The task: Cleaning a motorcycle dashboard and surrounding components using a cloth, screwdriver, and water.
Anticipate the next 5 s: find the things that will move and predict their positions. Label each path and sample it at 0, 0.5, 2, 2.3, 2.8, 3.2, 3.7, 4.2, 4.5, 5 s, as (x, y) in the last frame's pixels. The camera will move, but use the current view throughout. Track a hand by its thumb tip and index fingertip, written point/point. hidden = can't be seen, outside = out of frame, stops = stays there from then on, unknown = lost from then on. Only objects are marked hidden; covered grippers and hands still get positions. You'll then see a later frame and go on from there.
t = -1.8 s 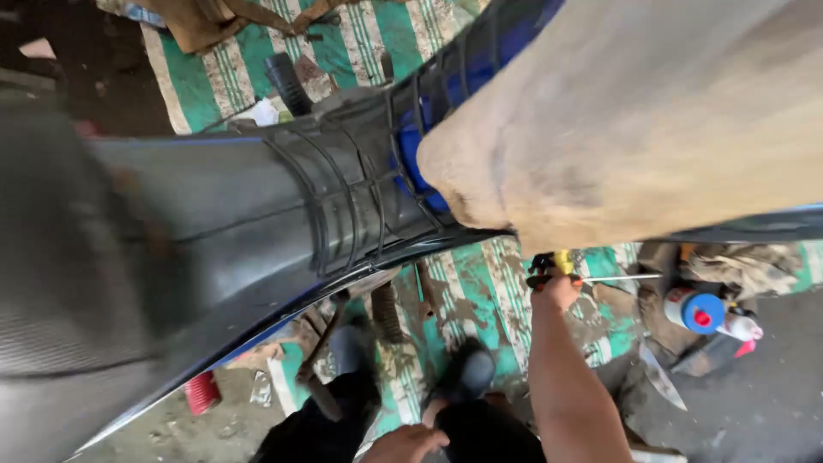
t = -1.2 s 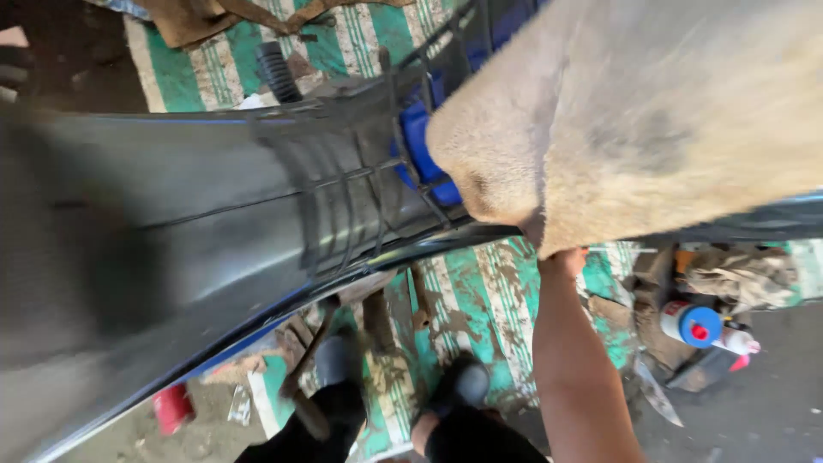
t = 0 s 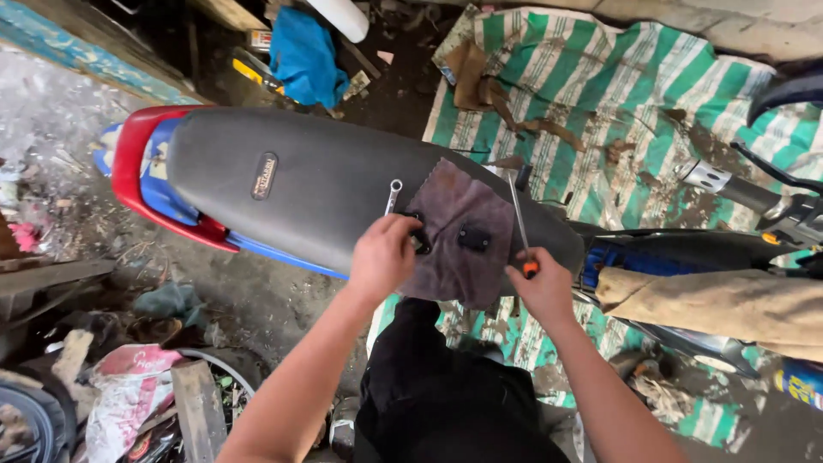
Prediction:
orange and black screwdriver: (522, 231) (480, 224) outside outside outside outside outside outside outside outside
black reservoir cap: (473, 239) (474, 242) outside outside outside outside outside outside outside outside
left hand: (409, 241)/(419, 230) (446, 255)/(448, 236) outside outside outside outside outside outside outside outside
right hand: (509, 272)/(521, 257) (477, 263)/(489, 238) outside outside outside outside outside outside outside outside

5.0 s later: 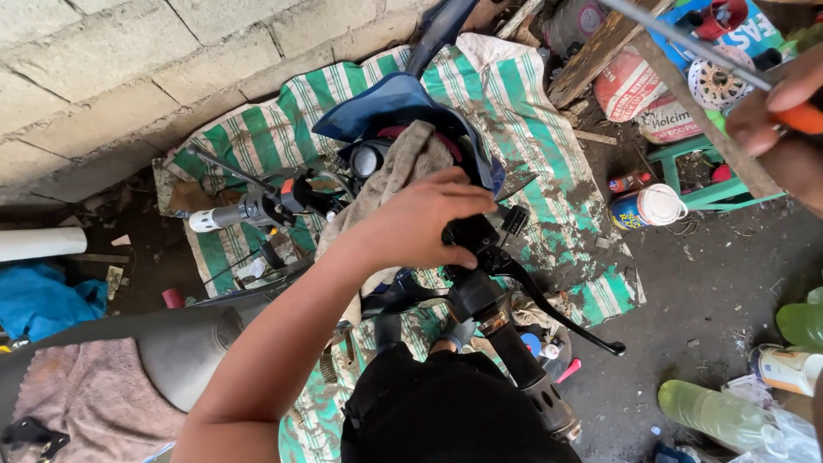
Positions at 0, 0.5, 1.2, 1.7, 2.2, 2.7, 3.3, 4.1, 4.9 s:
orange and black screwdriver: (748, 77) (639, 110) (539, 75) (523, 82) (507, 92) (515, 98) (507, 97) (545, 106) (559, 116)
left hand: (478, 259)/(499, 205) (535, 91)/(523, 61) (511, 151)/(503, 176) (501, 155)/(495, 179) (502, 177)/(494, 166) (495, 174)/(502, 164) (484, 178)/(507, 155) (524, 204)/(526, 187) (513, 220)/(507, 224)
right hand: outside/(762, 100) outside/(616, 131) (604, 44)/(554, 27) (565, 67)/(512, 4) (506, 82)/(509, 46) (511, 94)/(490, 17) (532, 103)/(493, 11) (535, 91)/(541, 59) (515, 156)/(547, 99)

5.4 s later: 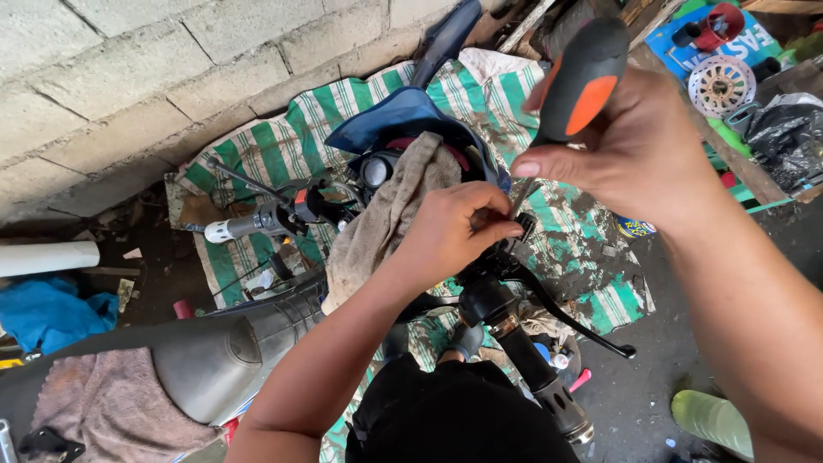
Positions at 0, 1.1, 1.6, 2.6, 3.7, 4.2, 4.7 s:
orange and black screwdriver: (554, 129) (549, 142) (548, 150) (554, 152) (543, 146) (526, 110) (510, 115)
left hand: (520, 231)/(506, 219) (522, 232)/(509, 218) (522, 232)/(509, 221) (524, 238)/(523, 220) (515, 229)/(508, 228) (496, 197)/(502, 186) (488, 199)/(501, 198)
right hand: (518, 170)/(539, 119) (503, 180)/(517, 139) (506, 194)/(519, 156) (512, 199)/(536, 162) (511, 189)/(525, 166) (492, 136)/(500, 127) (504, 148)/(505, 106)

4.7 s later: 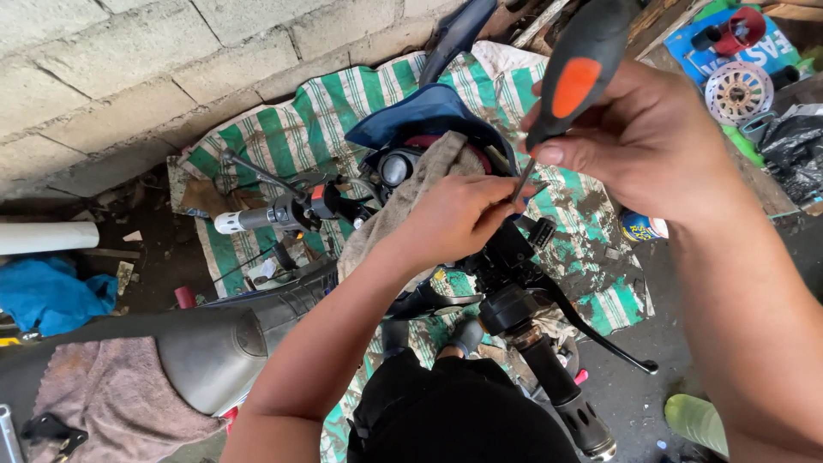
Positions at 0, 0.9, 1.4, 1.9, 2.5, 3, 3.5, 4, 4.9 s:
orange and black screwdriver: (549, 122) (551, 122) (551, 121) (544, 116) (558, 120) (569, 130) hidden hidden (313, 371)
dirty beige cloth: (405, 199) (405, 199) (405, 199) (405, 199) (433, 209) (424, 216) (421, 204) (201, 227) outside
left hand: (512, 205)/(526, 204) (527, 207)/(528, 193) (524, 205)/(524, 196) (520, 203)/(532, 186) (401, 225)/(399, 214) (374, 266)/(377, 259) (359, 181)/(370, 184) (28, 227)/(36, 180) outside
right hand: (540, 155)/(544, 112) (541, 143)/(543, 112) (540, 142)/(539, 105) (547, 131)/(542, 88) (543, 140)/(562, 91) (561, 112)/(580, 98) unknown

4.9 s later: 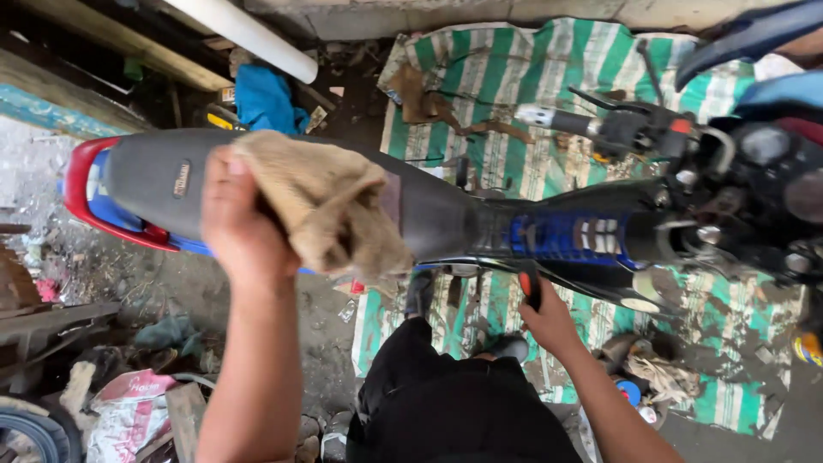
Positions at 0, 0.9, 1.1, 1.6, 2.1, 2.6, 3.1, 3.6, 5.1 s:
orange and black screwdriver: (531, 288) (357, 212) (351, 200) hidden hidden hidden hidden hidden hidden
dirty beige cloth: (324, 206) (331, 200) (339, 199) hidden hidden hidden hidden hidden hidden
left hand: (242, 157)/(261, 164) (329, 230)/(316, 211) (380, 250)/(379, 233) (530, 386)/(541, 376) outside (669, 439)/(651, 421) outside outside outside
right hand: (516, 307)/(527, 285) (357, 213)/(370, 206) (416, 251)/(423, 245) outside outside outside outside outside outside

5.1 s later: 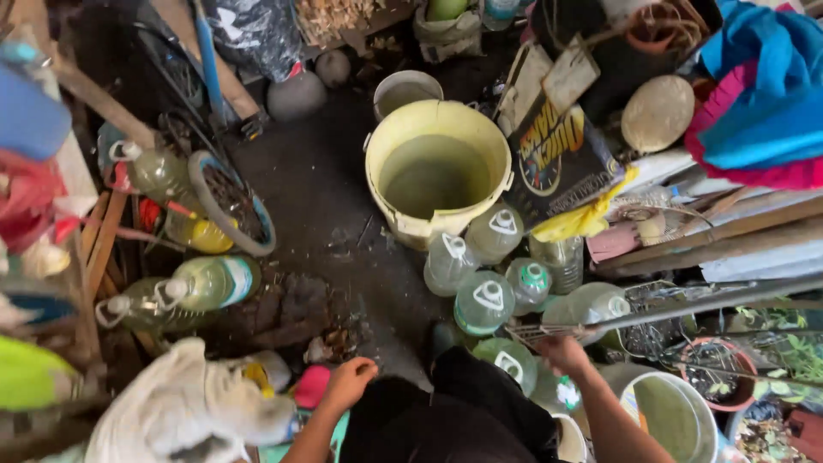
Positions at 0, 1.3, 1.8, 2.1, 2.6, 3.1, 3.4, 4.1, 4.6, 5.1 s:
white plastic water scoop: hidden hidden (433, 167) (441, 189) (415, 180) (421, 169) (476, 259) outside outside outside
left hand: (376, 367)/(376, 364) (379, 151)/(379, 146) (413, 149)/(403, 170) (424, 168)/(416, 191) (408, 194)/(404, 196) (388, 179)/(389, 184) (432, 236)/(433, 243) outside outside outside
right hand: (538, 339)/(545, 353) (602, 80)/(629, 86) (428, 200)/(465, 197) (425, 291)/(443, 297) (416, 334)/(423, 343) (425, 400)/(433, 406) (457, 417)/(463, 417) outside outside outside

